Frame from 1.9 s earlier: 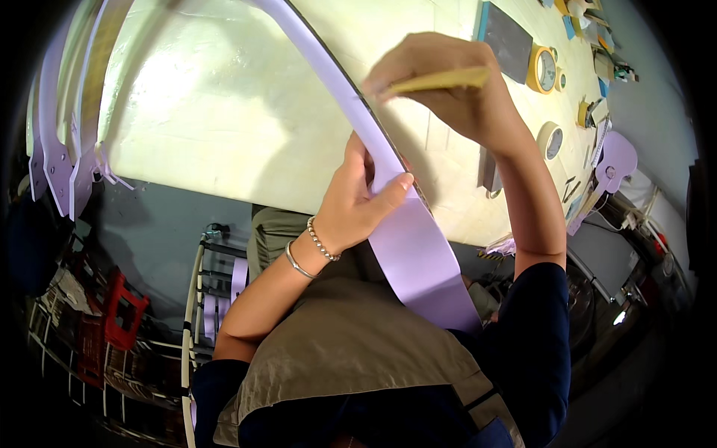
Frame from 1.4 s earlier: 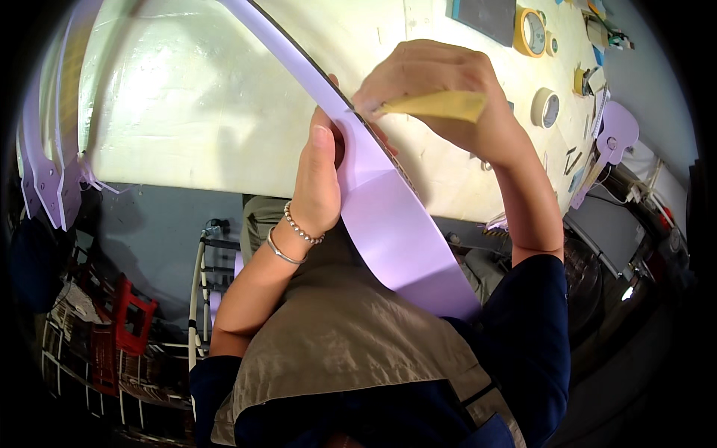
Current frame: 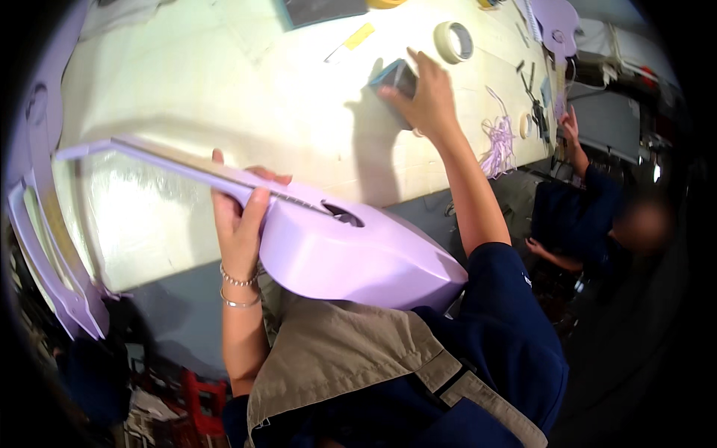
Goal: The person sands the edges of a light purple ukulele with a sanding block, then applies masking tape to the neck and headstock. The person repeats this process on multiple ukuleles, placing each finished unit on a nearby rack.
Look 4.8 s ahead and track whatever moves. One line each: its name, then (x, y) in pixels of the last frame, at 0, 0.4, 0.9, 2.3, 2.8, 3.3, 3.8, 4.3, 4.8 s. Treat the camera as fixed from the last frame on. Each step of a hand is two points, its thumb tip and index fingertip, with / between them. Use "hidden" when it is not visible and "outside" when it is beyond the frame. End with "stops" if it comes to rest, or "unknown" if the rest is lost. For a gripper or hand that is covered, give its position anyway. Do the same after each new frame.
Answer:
light purple ukulele: (325, 244) (322, 243) (321, 247) (316, 243) (309, 236) (312, 234) (402, 271) (142, 83) (197, 123)
gray and blue sanding block: (398, 87) (385, 94) (324, 168) (240, 173) (187, 173) (132, 132) (537, 32) (460, 168) (397, 184)
left hand: (259, 189)/(219, 155) (236, 188)/(216, 154) (222, 183)/(217, 155) (215, 184)/(229, 150) (222, 184)/(247, 157) (232, 180)/(236, 148) unknown
right hand: (373, 91)/(400, 55) (354, 123)/(369, 65) (313, 169)/(306, 128) (233, 167)/(238, 124) (179, 153)/(195, 113) (115, 123)/(147, 94) outside (454, 133)/(441, 105) (375, 179)/(374, 145)

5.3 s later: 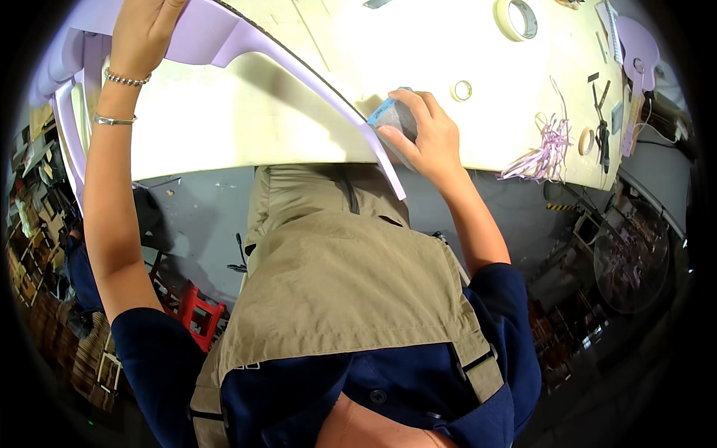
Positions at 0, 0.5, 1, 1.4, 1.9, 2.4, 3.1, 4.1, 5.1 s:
light purple ukulele: (202, 31) (200, 33) (195, 32) (194, 28) (193, 26) (189, 26) (196, 36) (194, 35) (183, 34)
blade with yellow taped handle: (379, 2) (379, 2) (379, 2) (379, 2) outside (263, 16) (250, 18) outside outside
gray and blue sanding block: (394, 127) (334, 58) (311, 38) (398, 80) (414, 56) stops
right hand: (381, 128)/(395, 96) (306, 56)/(327, 25) (272, 33)/(299, 3) (379, 63)/(381, 47) outside (279, 11)/(267, 12) (276, 12)/(266, 12) outside (270, 10)/(257, 7)

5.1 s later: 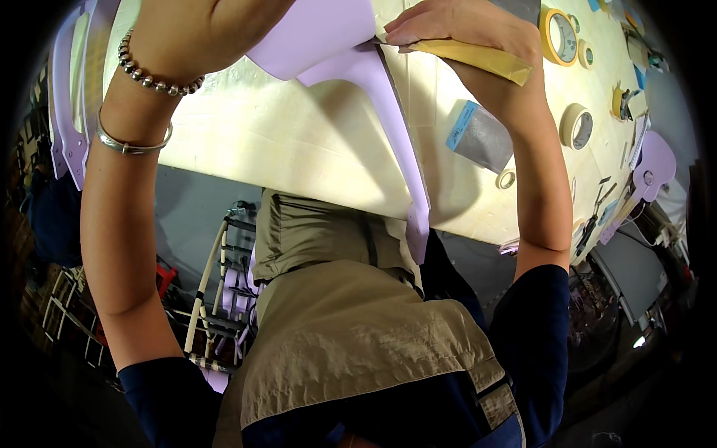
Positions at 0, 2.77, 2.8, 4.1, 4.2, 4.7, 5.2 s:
light purple ukulele: (308, 34) outside (300, 12) (343, 276) (339, 260) (279, 234) (244, 235)
blade with yellow taped handle: (459, 54) (481, 48) stops
left hand: outside (244, 121)/(353, 114) (231, 139)/(339, 151) (321, 337)/(342, 362) (312, 335)/(344, 350) (266, 268)/(294, 285) (281, 231)/(307, 239)
right hand: (415, 51)/(401, 35) (373, 251)/(372, 208) (361, 269)/(361, 227) (256, 384)/(273, 375) (257, 373)/(281, 374) (255, 349)/(255, 343) (233, 300)/(234, 299)

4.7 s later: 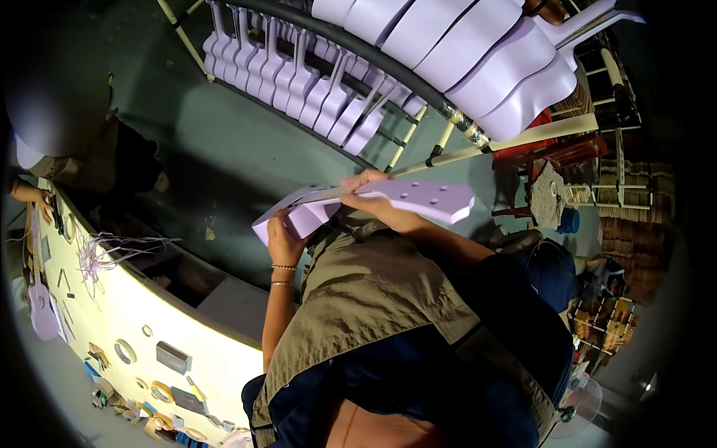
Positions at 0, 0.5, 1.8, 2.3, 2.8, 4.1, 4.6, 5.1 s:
light purple ukulele: (308, 211) (354, 195) (376, 149) (376, 149) (376, 149) hidden hidden hidden
light purple ukulele: outside outside outside outside outside (208, 313) (242, 349) (255, 364)
left hand: (312, 232)/(287, 211) (294, 244)/(273, 231) (331, 265)/(313, 257) (307, 254)/(293, 255) (278, 277)/(272, 284) outside/(322, 441) (340, 442)/(332, 436) (343, 423)/(342, 420)
right hand: (346, 200)/(349, 190) (380, 179)/(381, 173) (407, 109)/(409, 113) (316, 162)/(313, 169) outside (141, 281)/(116, 271) (166, 331)/(195, 334) (168, 358)/(200, 358)

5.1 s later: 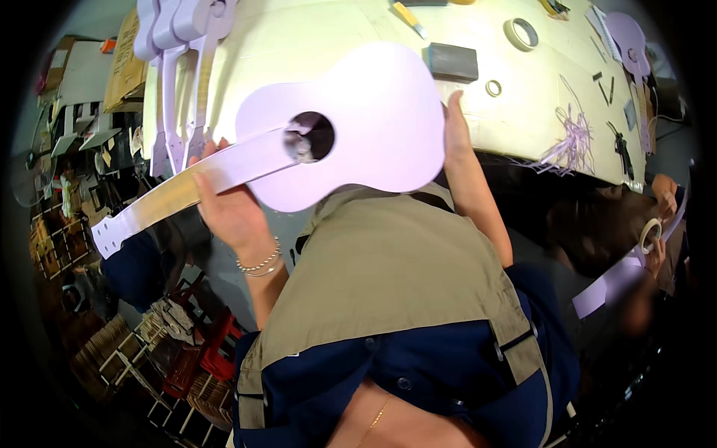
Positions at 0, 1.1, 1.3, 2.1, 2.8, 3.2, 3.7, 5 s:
light purple ukulele: (336, 132) (323, 133) (342, 127) (291, 153) (290, 140) (309, 104) (346, 95) (330, 92)
small roll of masking tape: (493, 87) (493, 87) (493, 87) (493, 87) (493, 87) (502, 85) (377, 54) (434, 38)
left hand: (194, 177)/(197, 154) (214, 233)/(174, 171) (216, 260)/(189, 161) (168, 232)/(173, 204) (167, 177)/(162, 164) (182, 108)/(163, 103) (301, 79)/(283, 46) (268, 95)/(256, 93)
right hand: (460, 88)/(414, 89) (405, 122)/(402, 98) (400, 118)/(401, 90) (384, 141)/(387, 83) (442, 118)/(444, 100) (494, 87)/(500, 87) (388, 84)/(387, 68) (396, 24)/outside

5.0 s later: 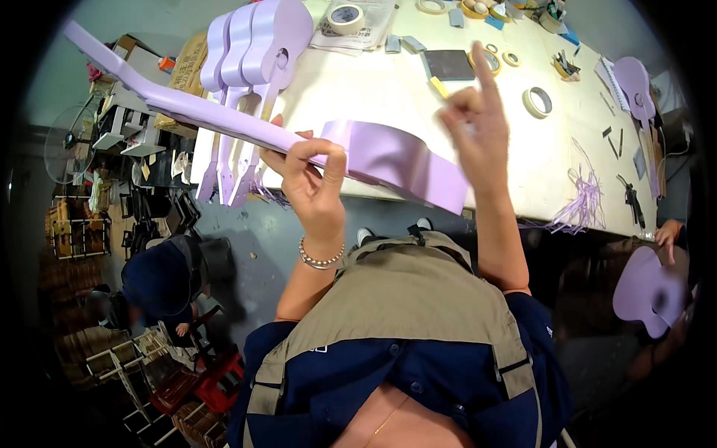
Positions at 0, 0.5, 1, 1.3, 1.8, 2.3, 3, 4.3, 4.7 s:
light purple ukulele: (375, 155) (362, 160) (355, 165) (367, 162) (391, 167) (392, 164) (349, 159) (339, 163) (316, 207)
small roll of masking tape: (459, 118) (429, 102) (384, 118) (397, 93) (395, 125) (463, 81) (491, 175) (505, 176) (501, 173)
left hand: (338, 149)/(329, 146) (289, 144)/(260, 120) (264, 148)/(233, 127) (276, 146)/(258, 125) (366, 147)/(352, 140) (333, 153)/(325, 153) (254, 140)/(227, 121) (239, 158)/(199, 153) (240, 224)/(243, 211)
right hand: (434, 105)/(454, 61) (409, 126)/(414, 118) (367, 153)/(373, 131) (395, 101)/(390, 82) (390, 141)/(386, 119) (452, 69)/(458, 42) (478, 173)/(475, 172) (499, 175)/(512, 159) (384, 241)/(385, 154)

